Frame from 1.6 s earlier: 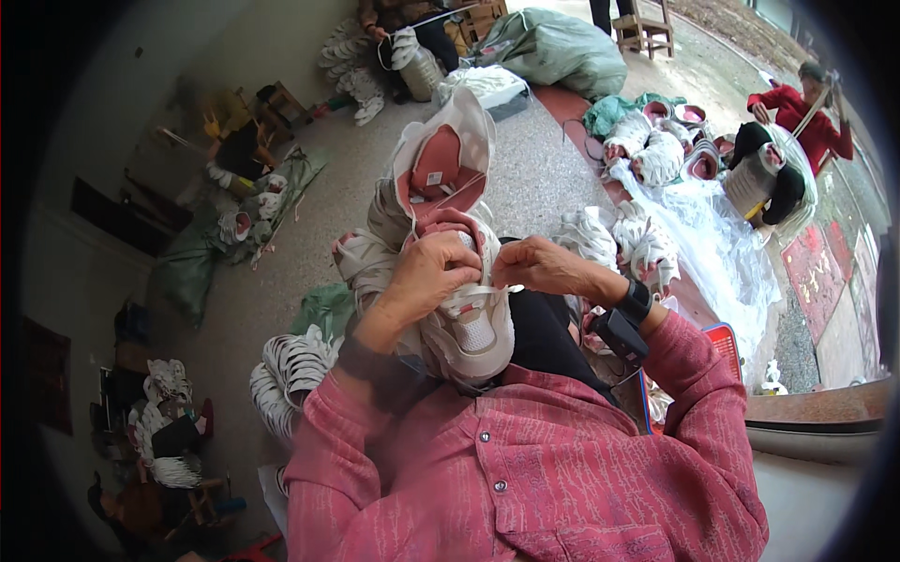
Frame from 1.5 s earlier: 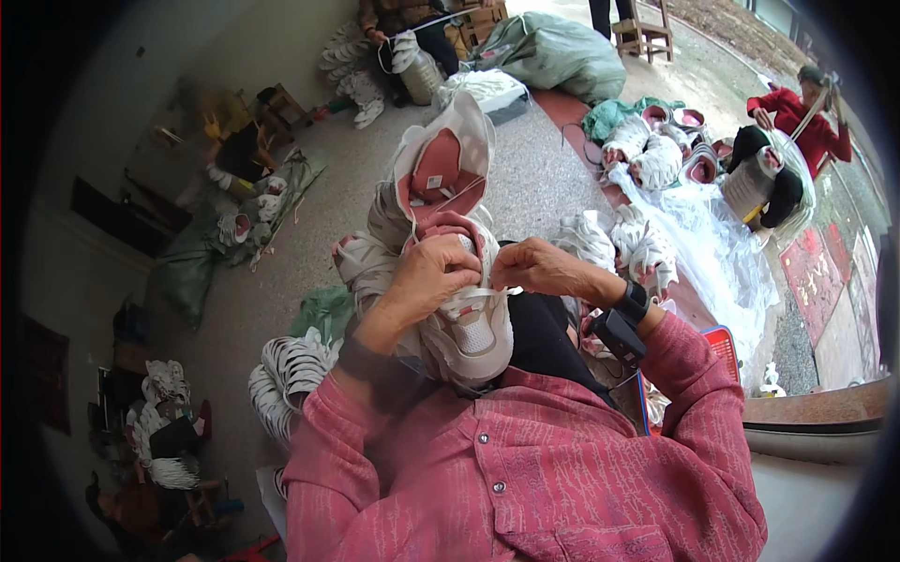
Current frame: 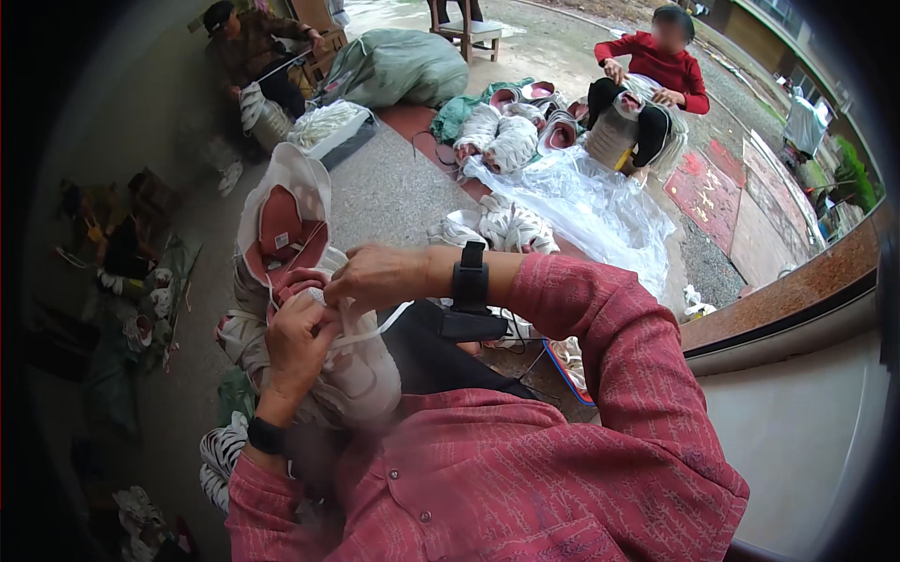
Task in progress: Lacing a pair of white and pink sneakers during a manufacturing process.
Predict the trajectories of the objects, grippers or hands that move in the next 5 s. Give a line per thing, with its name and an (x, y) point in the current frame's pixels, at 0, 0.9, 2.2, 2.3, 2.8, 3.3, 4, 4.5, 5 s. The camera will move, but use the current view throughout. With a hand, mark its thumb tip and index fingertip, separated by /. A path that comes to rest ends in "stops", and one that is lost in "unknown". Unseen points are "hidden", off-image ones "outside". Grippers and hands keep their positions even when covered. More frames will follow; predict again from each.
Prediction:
white shoelace: (352, 337) (325, 342) (324, 341) (329, 343) (343, 336) (321, 342) stops
left hand: (336, 324)/(331, 322) (283, 360)/(274, 357) (288, 360)/(287, 369) (290, 368)/(286, 374) (327, 330)/(315, 313) (280, 285)/(271, 276) (292, 376)/(303, 381) (262, 376)/(273, 401) (156, 454)/(149, 439)
right hand: (354, 328)/(341, 303) (348, 303)/(367, 325) (362, 313)/(358, 325) (366, 306)/(366, 320) (366, 298)/(368, 311) (323, 315)/(325, 305) (318, 320)/(323, 310) (317, 311)/(316, 304) (465, 148)/(451, 141)

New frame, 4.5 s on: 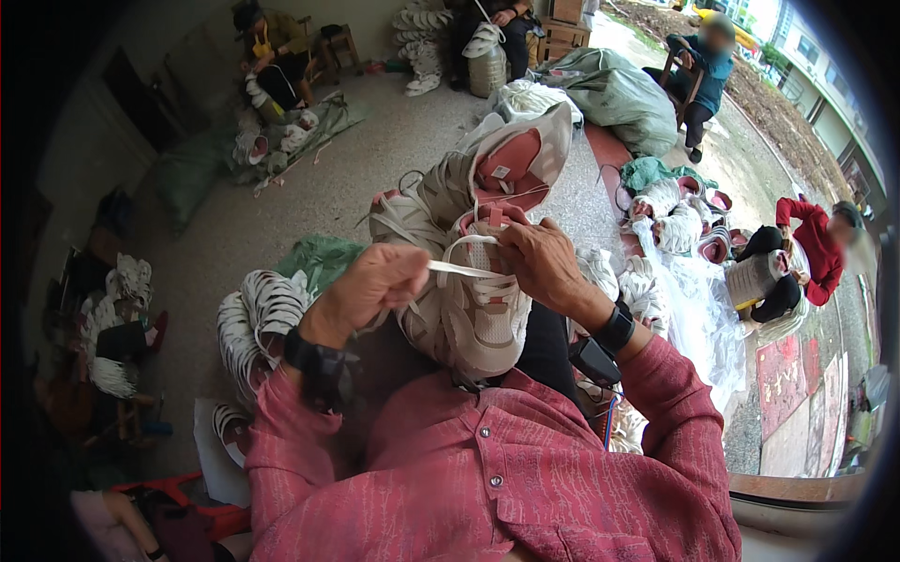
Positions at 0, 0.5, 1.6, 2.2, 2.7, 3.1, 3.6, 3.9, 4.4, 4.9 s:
white shoelace: (487, 275) (498, 277) (480, 285) (481, 298) (486, 299) (481, 298) (501, 285) (499, 286) (509, 281) (525, 277)
white and pink sneaker upper: (488, 292) (492, 292) (495, 293) (489, 297) (490, 300) (490, 297) (497, 291) (494, 293) (507, 290) (497, 292)
left hand: (432, 267)/(420, 295) (220, 252)/(226, 235) (452, 280)/(459, 277) (463, 282)/(457, 286) (466, 272)/(464, 239) (467, 286)/(463, 258) (483, 304)/(480, 283) (466, 310)/(461, 295) (491, 304)/(509, 260) (525, 291)/(516, 284)
right hand: (505, 251)/(510, 245) (692, 222)/(686, 209) (501, 272)/(499, 265) (486, 277)/(480, 264) (486, 277)/(484, 267) (481, 280)/(479, 271) (565, 211)/(558, 212) (591, 185)/(581, 190) (757, 232)/(758, 231) (831, 226)/(830, 228)

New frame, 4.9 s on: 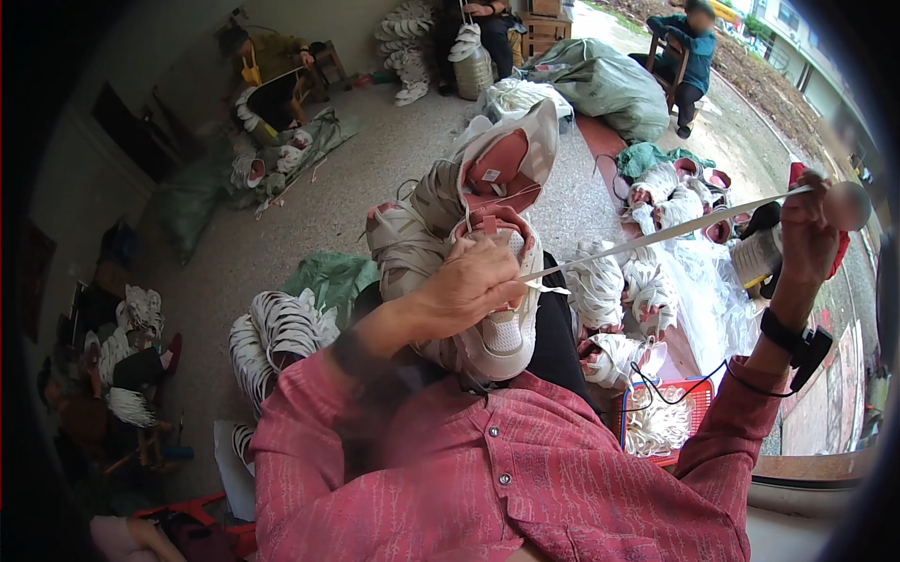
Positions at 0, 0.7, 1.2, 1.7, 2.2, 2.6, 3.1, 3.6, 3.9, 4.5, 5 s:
white shoelace: (523, 278) (497, 289) (498, 289) (508, 281) (498, 291) (495, 290) (492, 291) (488, 289) (492, 290) (494, 276) (487, 286)
left hand: (520, 293)/(512, 287) (163, 324)/(161, 305) (144, 311)/(148, 305) (414, 257)/(425, 264) (485, 238)/(487, 241) (476, 236)/(482, 240) (505, 252)/(510, 226) (513, 241)/(523, 231) (487, 227)/(493, 220) (270, 207)/(299, 210) (345, 273)/(354, 278)
right hand: (826, 194)/(826, 197) (541, 297)/(542, 291) (735, 261)/(725, 236) (739, 276)/(731, 256) (548, 275)/(545, 270) (520, 288)/(514, 278) (512, 278)/(500, 277) (507, 278)/(501, 269) (482, 250)/(481, 239) (531, 213)/(533, 205) (504, 267)/(494, 227)

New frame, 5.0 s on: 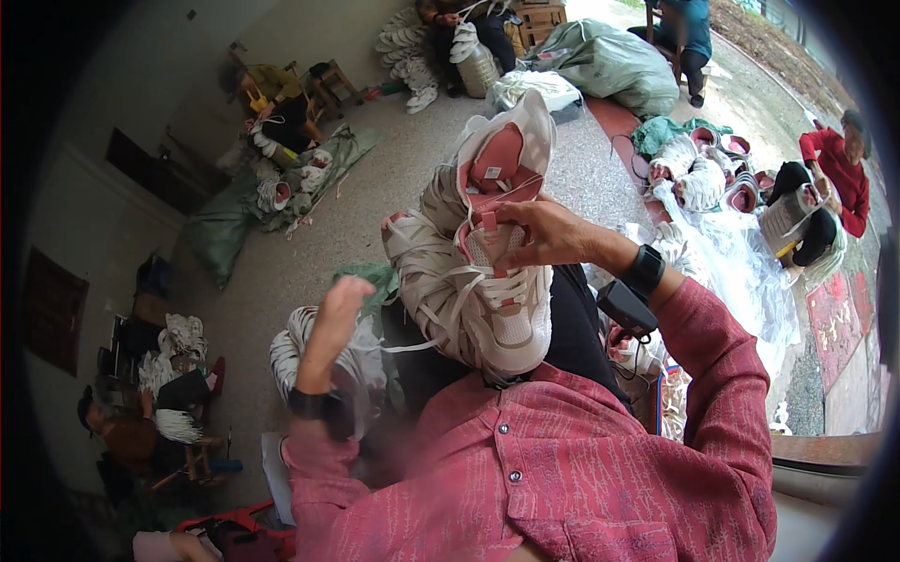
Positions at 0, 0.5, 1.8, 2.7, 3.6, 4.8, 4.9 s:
left hand: (359, 285)/(369, 289) (470, 262)/(459, 259) (487, 273)/(484, 269) (492, 271)/(496, 237) (470, 219)/(473, 209) (436, 288)/(431, 288) (440, 277)/(438, 268)
right hand: (506, 263)/(493, 224) (499, 275)/(492, 242) (505, 263)/(480, 248) (531, 284)/(525, 276) (713, 235)/(713, 231) (656, 219)/(648, 215) (634, 221)/(625, 218)

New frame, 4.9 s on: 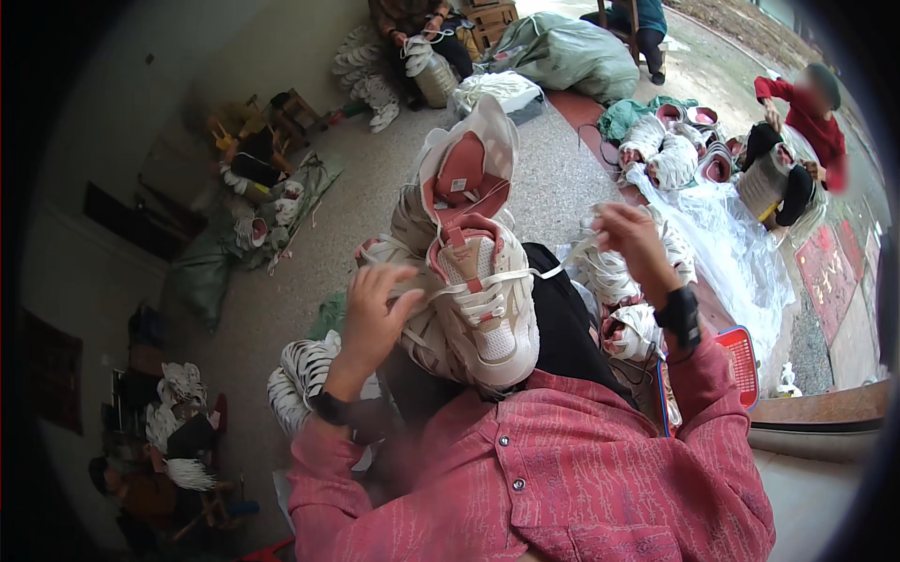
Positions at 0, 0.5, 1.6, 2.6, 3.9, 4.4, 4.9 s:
white shoelace: (481, 285) (491, 289) (498, 289) (478, 273) (454, 293) (486, 280) (471, 293)
left hand: (423, 297)/(420, 289) (491, 271)/(493, 261) (493, 280)/(495, 269) (326, 228)/(321, 226) (310, 346)/(317, 339) (307, 349)/(319, 340) (451, 293)/(461, 298)
right hand: (615, 213)/(606, 212) (519, 272)/(516, 280) (509, 277)/(506, 255) (495, 247)/(500, 258) (703, 151)/(707, 192) (556, 233)/(547, 225) (474, 278)/(459, 269)

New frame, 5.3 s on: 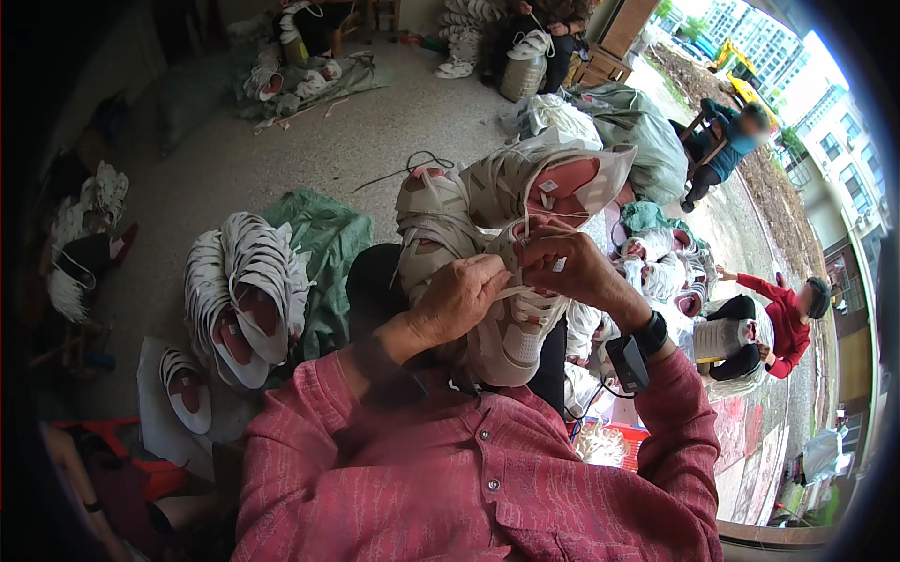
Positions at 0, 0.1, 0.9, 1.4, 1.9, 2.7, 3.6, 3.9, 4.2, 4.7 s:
white shoelace: (520, 292) (520, 293) (526, 294) (541, 291) (536, 288) (533, 280) (539, 278) (582, 285) (557, 278) (554, 276)
white and pink sneaker upper: (517, 302) (518, 303) (521, 306) (526, 303) (522, 302) (516, 300) (518, 300) (520, 301) (531, 303) (536, 281)
left hand: (506, 276)/(494, 279) (506, 275)/(494, 277) (500, 285)/(505, 263) (518, 299)/(518, 275) (498, 315)/(499, 292) (504, 296)/(513, 289) (526, 283)/(537, 252) (567, 286)/(582, 258) (587, 281)/(585, 275) (586, 337)/(601, 319)
right hand: (531, 283)/(529, 269) (529, 281)/(527, 267) (531, 284)/(526, 274) (593, 233)/(593, 230) (616, 206)/(616, 214) (694, 230)/(684, 220) (712, 227)/(703, 218) (782, 260)/(773, 221) (752, 261)/(744, 237) (766, 280)/(759, 255)

